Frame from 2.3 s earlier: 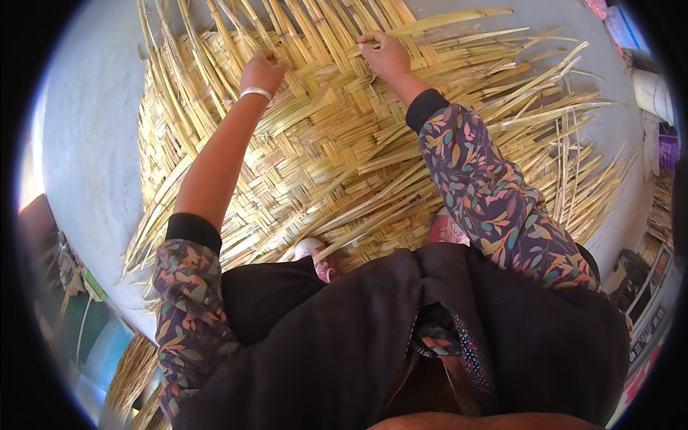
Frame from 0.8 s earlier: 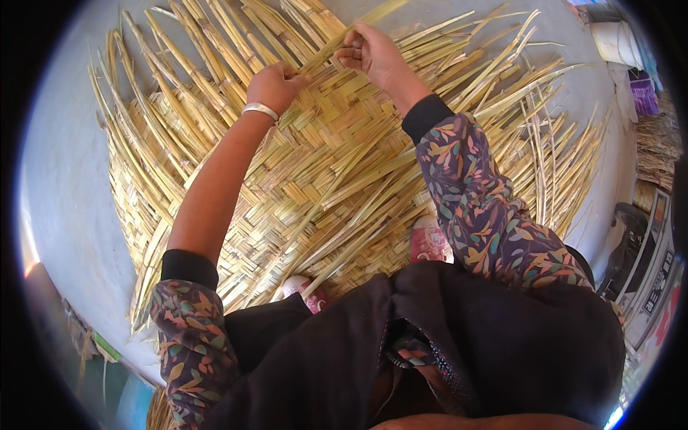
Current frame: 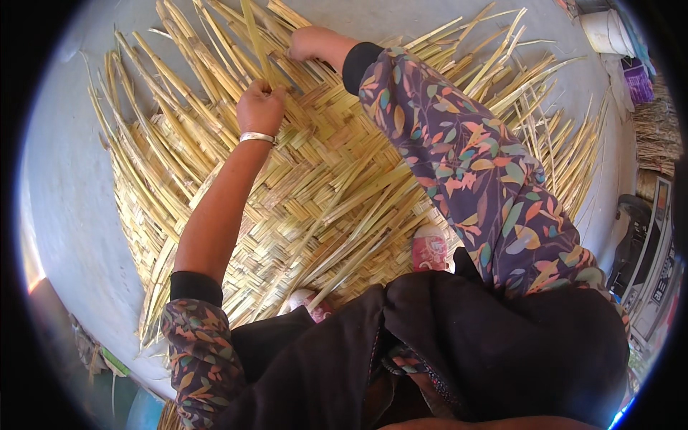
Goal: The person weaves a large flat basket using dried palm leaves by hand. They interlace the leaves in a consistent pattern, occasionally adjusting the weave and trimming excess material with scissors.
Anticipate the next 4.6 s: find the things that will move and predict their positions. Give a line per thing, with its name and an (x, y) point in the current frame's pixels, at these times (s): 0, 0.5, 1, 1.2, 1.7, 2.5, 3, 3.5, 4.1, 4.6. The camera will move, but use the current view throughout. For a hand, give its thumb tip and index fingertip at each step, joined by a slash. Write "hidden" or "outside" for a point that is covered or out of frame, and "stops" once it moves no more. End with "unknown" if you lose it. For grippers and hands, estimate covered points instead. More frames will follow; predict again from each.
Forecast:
flat dried reed strip: (264, 67) (265, 67) (296, 76) (301, 85) (320, 79) (339, 102) hidden hidden hidden hidden
flat dried reed strip: hidden hidden hidden hidden hidden (375, 176) (318, 113) (205, 185) (167, 191) (152, 165)
left hand: (282, 86)/(273, 93) (282, 87)/(273, 97) (292, 92)/(288, 91) (287, 95)/(283, 93) (292, 95)/(295, 90) (367, 203)/(362, 187) (293, 167)/(295, 142) (204, 206)/(188, 196) (165, 211)/(164, 209) (165, 188)/(163, 181)
right hand: (288, 55)/(301, 51) (292, 59)/(298, 53) (308, 42)/(305, 39) (327, 51)/(328, 48) (351, 49)/(348, 53) (372, 146)/(389, 159) (316, 72)/(316, 81) (220, 152)/(216, 150) (179, 170)/(164, 164) (178, 177)/(186, 159)

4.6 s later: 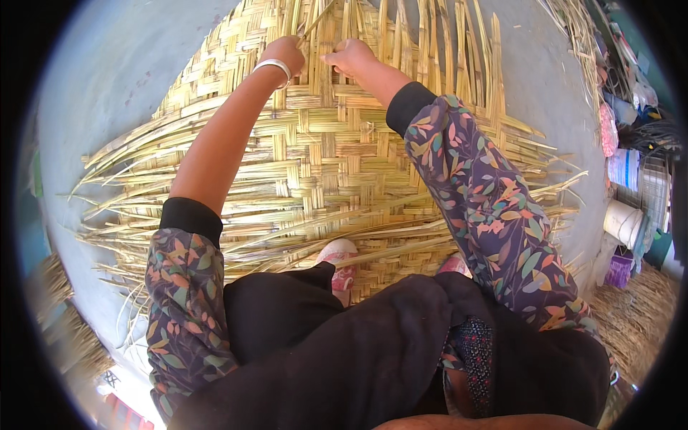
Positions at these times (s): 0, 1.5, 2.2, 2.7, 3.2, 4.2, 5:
flat dried reed strip: (312, 26) (357, 51) (409, 78) (408, 80) (399, 82) (315, 53) (341, 60)
left hand: (301, 52)/(299, 47) (290, 54)/(285, 53) (274, 71)/(257, 80) (276, 77)/(260, 76) (277, 79)/(263, 76) (326, 70)/(315, 74) (328, 80)/(324, 80)
right hand: (322, 59)/(337, 54) (396, 46)/(395, 49) (435, 80)/(427, 79) (434, 81)/(426, 80) (429, 85)/(425, 84) (379, 43)/(395, 39) (387, 17)/(382, 15)

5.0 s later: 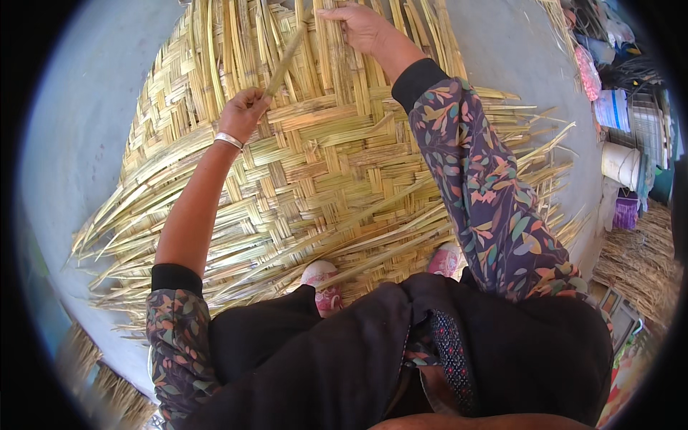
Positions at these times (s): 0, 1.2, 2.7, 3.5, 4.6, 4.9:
flat dried reed strip: (279, 73) (396, 78) (368, 65) (410, 82) (405, 53) (419, 67)
left hand: (270, 98)/(268, 99) (369, 85)/(371, 70) (367, 73)/(357, 70) (358, 85)/(360, 84) (409, 66)/(401, 71) (410, 71)/(400, 69)
right hand: (317, 14)/(314, 11) (442, 74)/(428, 80) (375, 49)/(375, 40) (423, 76)/(419, 74) (422, 48)/(421, 48) (440, 51)/(430, 48)

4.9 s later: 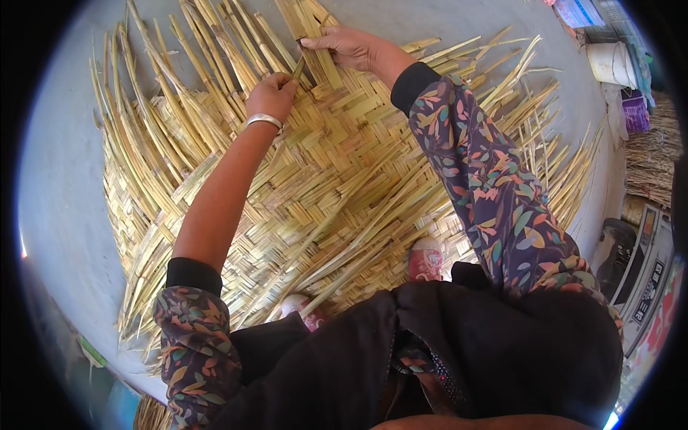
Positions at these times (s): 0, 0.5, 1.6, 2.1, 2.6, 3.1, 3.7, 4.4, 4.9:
flat dried reed strip: (298, 71) (303, 87) (341, 36) (345, 54) (349, 63) (372, 69) (361, 96) (361, 96) hidden
long thin reed strip: hidden (343, 196) (343, 196) (343, 196) (343, 196) (343, 196) (336, 194) (342, 190) (321, 205)
left hand: (292, 80)/(286, 82) (275, 90)/(274, 86) (345, 48)/(332, 50) (336, 50)/(334, 51) (330, 91)/(339, 71) (337, 98)/(345, 83) (295, 254)/(282, 242) (282, 276)/(280, 281) (267, 279)/(259, 273)
right hand: (302, 44)/(298, 44) (346, 56)/(346, 54) (353, 10)/(342, 27) (346, 22)/(343, 28) (346, 61)/(355, 42) (407, 93)/(397, 82) (407, 185)/(405, 174) (414, 121)/(409, 118) (403, 143)/(394, 144)

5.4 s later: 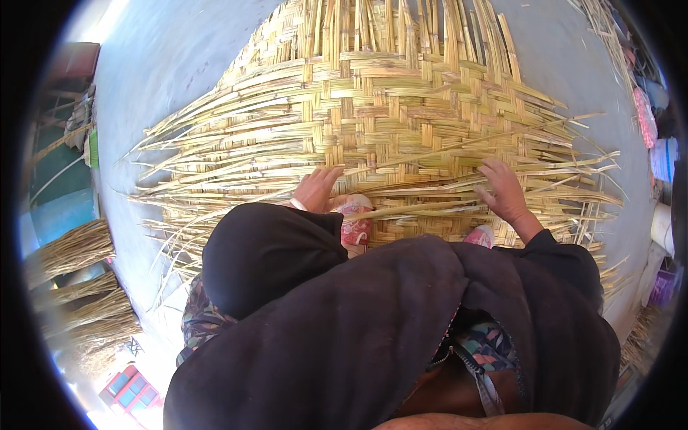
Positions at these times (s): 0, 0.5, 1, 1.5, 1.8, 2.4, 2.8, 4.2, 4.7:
bunch of loose reed strips: (414, 193) (406, 196) (390, 170) (403, 90) (424, 120) stops
long pale reed strip: hidden hidden hidden (420, 167) (420, 167) (429, 144) (459, 150) hidden hidden
left hand: (345, 192)/(343, 171) (327, 217)/(325, 194) (293, 192)/(298, 180) (300, 115)/(301, 86) (337, 167)/(345, 141) (326, 151)/(328, 147) (304, 155)/(303, 152) (355, 277)/(337, 268) (414, 317)/(395, 298)
right hand: (479, 189)/(483, 167) (469, 212)/(470, 171) (482, 179)/(474, 160) (531, 128)/(525, 111) (497, 163)/(494, 144) (501, 174)/(503, 167) (537, 162)/(543, 158) (521, 167)/(526, 159) (500, 267)/(497, 246)

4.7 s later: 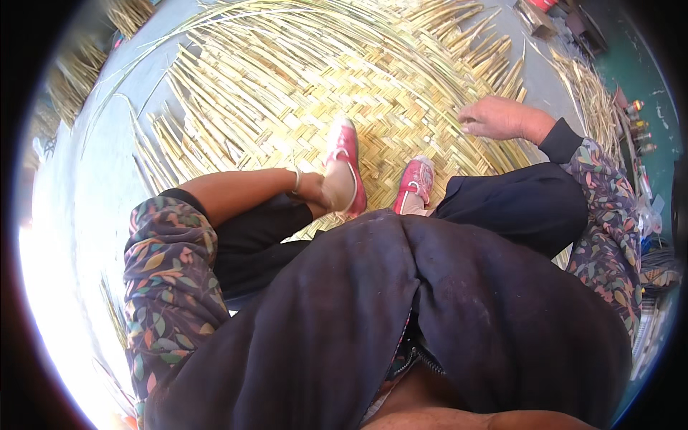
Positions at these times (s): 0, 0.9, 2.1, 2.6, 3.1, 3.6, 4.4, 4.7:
wooden board: hidden (200, 340) (239, 332) (236, 334) (294, 385) (290, 392) stops
black scissors: hidden hidden (279, 304) (279, 304) (279, 304) (281, 311) (296, 343) (296, 343)
left hand: (331, 207)/(322, 189) (373, 190)/(371, 170) (265, 368)/(273, 378) (259, 378)/(274, 372) (319, 396)/(331, 402) (278, 306)/(259, 312) (274, 306)/(260, 316) (276, 309)/(262, 319)
right hand: (464, 125)/(464, 118) (413, 111)/(407, 128) (313, 45)/(318, 56) (319, 20)/(317, 33) (322, 80)/(328, 87) (185, 296)/(153, 232) (133, 98)/(151, 85) (117, 102)/(130, 95)

